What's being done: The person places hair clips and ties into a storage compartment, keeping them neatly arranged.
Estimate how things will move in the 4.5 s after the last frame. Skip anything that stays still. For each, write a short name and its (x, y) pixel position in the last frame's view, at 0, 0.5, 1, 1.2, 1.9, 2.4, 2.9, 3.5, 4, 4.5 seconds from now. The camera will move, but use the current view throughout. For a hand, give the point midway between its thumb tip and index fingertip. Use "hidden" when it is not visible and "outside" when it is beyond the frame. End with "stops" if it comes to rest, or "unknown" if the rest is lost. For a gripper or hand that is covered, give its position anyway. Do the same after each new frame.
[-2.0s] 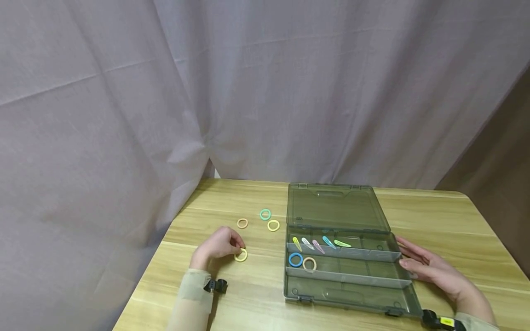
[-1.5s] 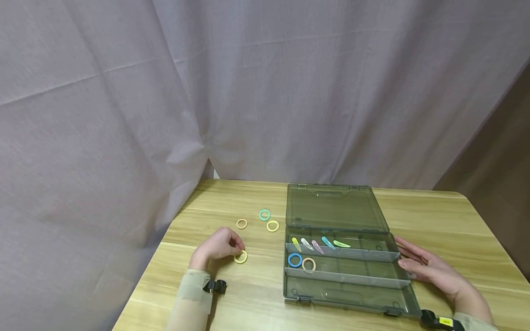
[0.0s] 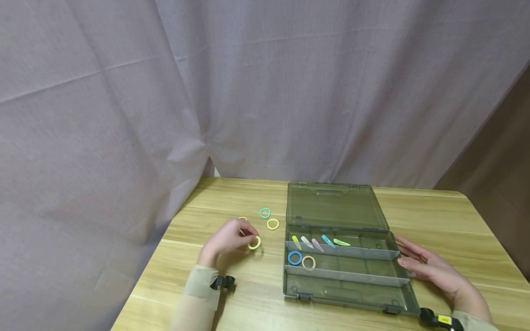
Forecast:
yellow hair tie: (254, 243) (276, 248) (299, 251) (307, 255) (318, 260) (324, 264) stops
left hand: (266, 237) (286, 243) (307, 246) (316, 248) (327, 252) (334, 256) (335, 257) (334, 258) (335, 257) (331, 252)

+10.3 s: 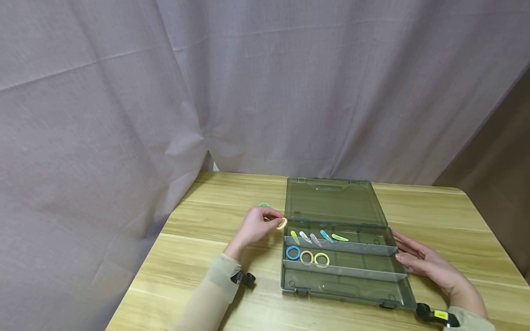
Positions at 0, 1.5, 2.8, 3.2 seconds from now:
peach hair tie: (282, 223) (335, 262) (341, 262) (340, 262)
left hand: (292, 219) (349, 256) stops

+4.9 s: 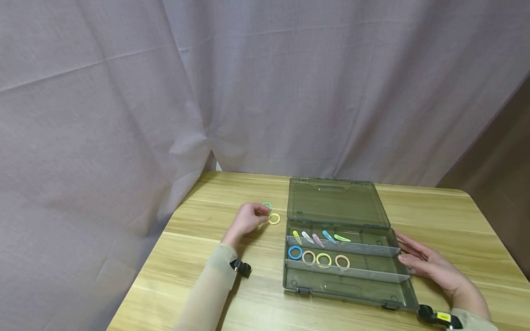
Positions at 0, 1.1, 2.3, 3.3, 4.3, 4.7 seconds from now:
left hand: (278, 215) (281, 215) (281, 218) (281, 216) (284, 210) (288, 210)

